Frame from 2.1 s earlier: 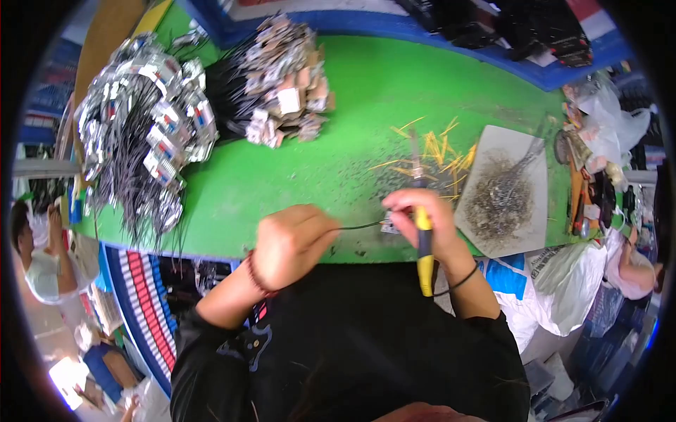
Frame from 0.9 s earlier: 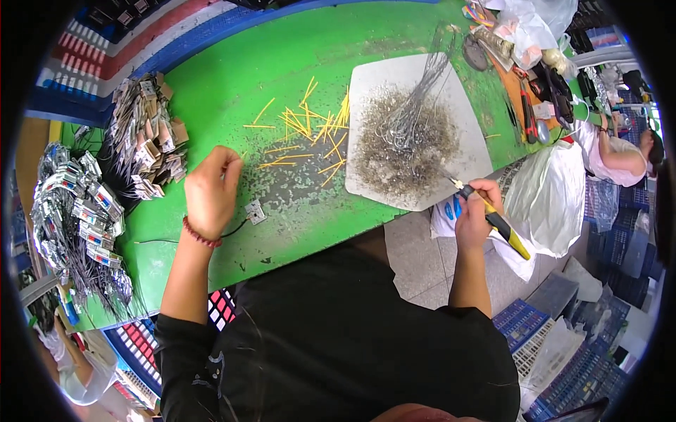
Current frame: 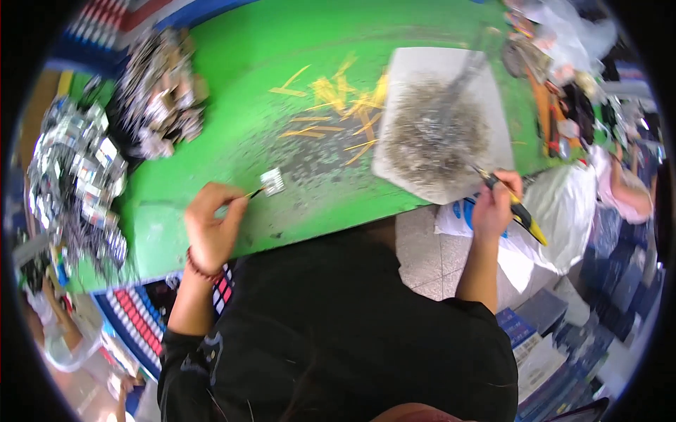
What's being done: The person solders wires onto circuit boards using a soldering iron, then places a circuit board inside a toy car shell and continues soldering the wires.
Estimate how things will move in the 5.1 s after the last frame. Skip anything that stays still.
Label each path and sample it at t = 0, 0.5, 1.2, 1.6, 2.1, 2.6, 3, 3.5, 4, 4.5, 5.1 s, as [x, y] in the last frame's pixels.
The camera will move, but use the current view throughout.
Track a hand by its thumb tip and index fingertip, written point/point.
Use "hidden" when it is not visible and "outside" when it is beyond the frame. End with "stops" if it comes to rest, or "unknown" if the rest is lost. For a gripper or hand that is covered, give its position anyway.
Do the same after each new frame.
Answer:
yellow and black soldering iron: [511, 202] [376, 204] [363, 206] [372, 205] [416, 216] [404, 227] [400, 215] [375, 211] [373, 205] [366, 208] [384, 215]
left hand: [242, 198]/[240, 195] [270, 197]/[269, 196] [273, 190]/[272, 189] [272, 189]/[272, 188] [295, 163]/[291, 156] [302, 132]/[301, 125] [241, 149]/[240, 146] [241, 203]/[238, 202] [272, 195]/[269, 196] [274, 191]/[272, 191] [275, 192]/[273, 191]
right hand: [495, 186]/[496, 178] [350, 202]/[357, 185] [332, 203]/[339, 188] [344, 203]/[353, 187] [392, 204]/[404, 192] [369, 211]/[381, 199] [368, 197]/[378, 192] [337, 206]/[344, 190] [349, 202]/[356, 188] [336, 204]/[343, 191] [348, 208]/[359, 192]

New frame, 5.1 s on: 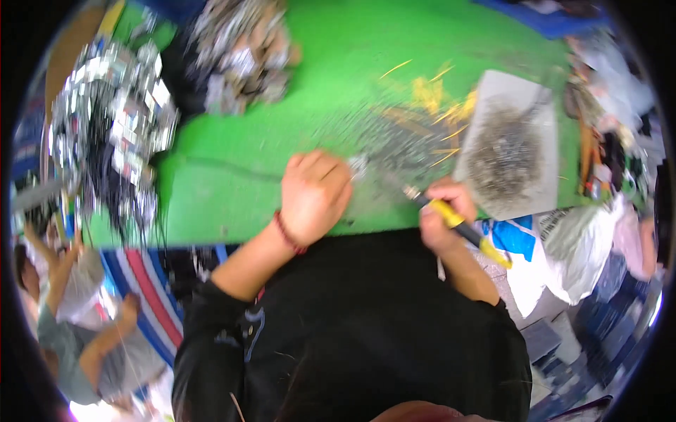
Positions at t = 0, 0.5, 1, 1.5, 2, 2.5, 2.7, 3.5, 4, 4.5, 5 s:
yellow and black soldering iron: [448, 215] [434, 209] [433, 212] [432, 215] [433, 209] [454, 218] [451, 203] [418, 160] [418, 158] [435, 152] [519, 58]
chrome toy car part with black wires: hidden hidden hidden hidden hidden hidden [156, 103] [156, 103] [153, 93] [97, 103] outside
left hand: [341, 181]/[341, 180] [323, 175]/[325, 176] [322, 178]/[322, 177] [321, 176]/[322, 177] [327, 175]/[329, 175] [335, 184]/[335, 179] [329, 192]/[327, 182] [181, 137]/[169, 132] [162, 109]/[151, 89] [88, 119]/[91, 96] outside
right hand: [417, 205]/[427, 192] [410, 194]/[418, 184] [410, 196]/[419, 184] [409, 199]/[418, 185] [412, 191]/[423, 180] [426, 198]/[438, 182] [426, 189]/[428, 170] [394, 146]/[394, 132] [391, 143]/[393, 129] [407, 133]/[408, 121] outside

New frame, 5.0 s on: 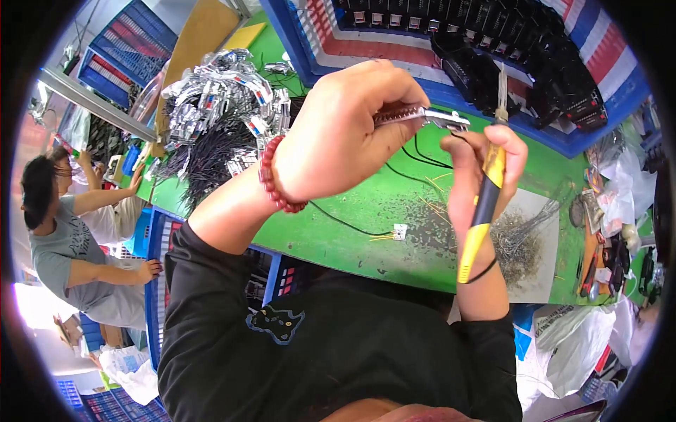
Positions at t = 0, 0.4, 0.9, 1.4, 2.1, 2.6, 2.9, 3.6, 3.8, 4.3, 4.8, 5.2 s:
yellow and black soldering iron: [492, 174] [441, 202] [428, 201] [439, 229] [441, 244] [440, 235] [442, 243] [443, 249] [445, 245] [518, 296] [538, 314] [538, 312]
chrome toy car part with black wires: [420, 116] [416, 127] [404, 147] [306, 183] [299, 186] [296, 184] stops
left hand: [405, 117]/[414, 107] [418, 123]/[419, 120] [408, 139]/[409, 139] [309, 179]/[304, 171] [396, 230]/[397, 225] [401, 235]/[402, 232] [399, 233]/[401, 229] [403, 236]/[403, 231] [404, 239]/[405, 235] [394, 237]/[399, 232] [390, 234]/[393, 231] [388, 232]/[390, 230]
right hand: [448, 143]/[485, 129] [405, 183]/[426, 169] [402, 182]/[417, 171] [430, 223]/[424, 209] [418, 234]/[424, 223] [423, 222]/[427, 210] [416, 236]/[430, 219] [418, 240]/[432, 226] [420, 237]/[434, 222] [516, 287]/[513, 267] [533, 302]/[535, 298] [532, 301]/[534, 295]

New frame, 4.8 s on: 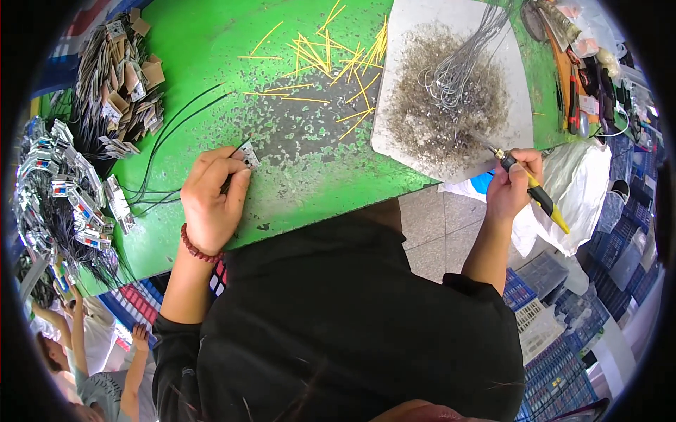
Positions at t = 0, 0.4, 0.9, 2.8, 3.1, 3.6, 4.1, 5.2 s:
yellow and black soldering iron: [527, 181] [525, 178] [443, 186] [371, 172] [368, 172] [361, 174] [370, 173] [307, 142]
left hand: [242, 170]/[240, 167] [238, 170]/[237, 168] [253, 162]/[248, 159] stops
right hand: [513, 163]/[514, 156] [512, 161]/[512, 152] [420, 186]/[429, 166] [336, 169]/[347, 151] [335, 171]/[348, 150] [327, 173]/[341, 151] [344, 169]/[356, 149] [268, 141]/[264, 104]

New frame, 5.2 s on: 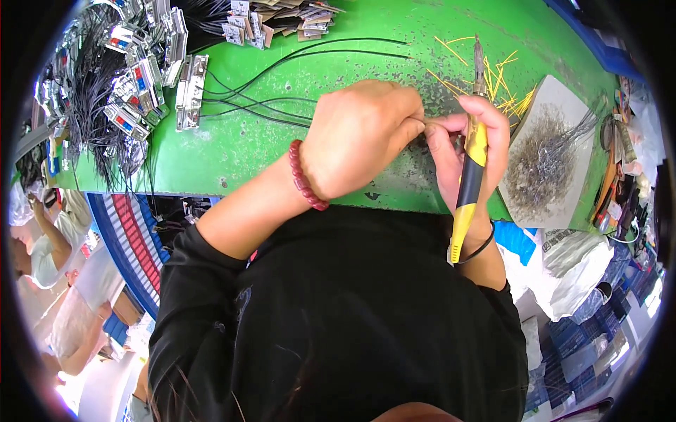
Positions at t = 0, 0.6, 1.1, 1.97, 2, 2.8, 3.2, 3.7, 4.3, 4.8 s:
yellow and black soldering iron: [475, 150] [495, 174] [482, 169] [475, 168] [474, 168] [554, 270] [553, 249] [556, 250] [493, 197] [486, 191]
left hand: [409, 129]/[401, 123] [415, 128]/[411, 127] [412, 138]/[407, 137] [409, 139]/[404, 139] [409, 139]/[403, 138] [381, 125]/[384, 126] [378, 121]/[376, 121] [383, 121]/[380, 121] [396, 123]/[391, 125] [400, 123]/[395, 126]
right hand: [431, 125]/[460, 98] [448, 139]/[489, 123] [436, 140]/[466, 120] [434, 143]/[454, 119] [434, 144]/[454, 120] [556, 247]/[554, 232] [550, 227]/[551, 222] [555, 230]/[556, 226] [472, 180]/[479, 170] [461, 174]/[470, 164]

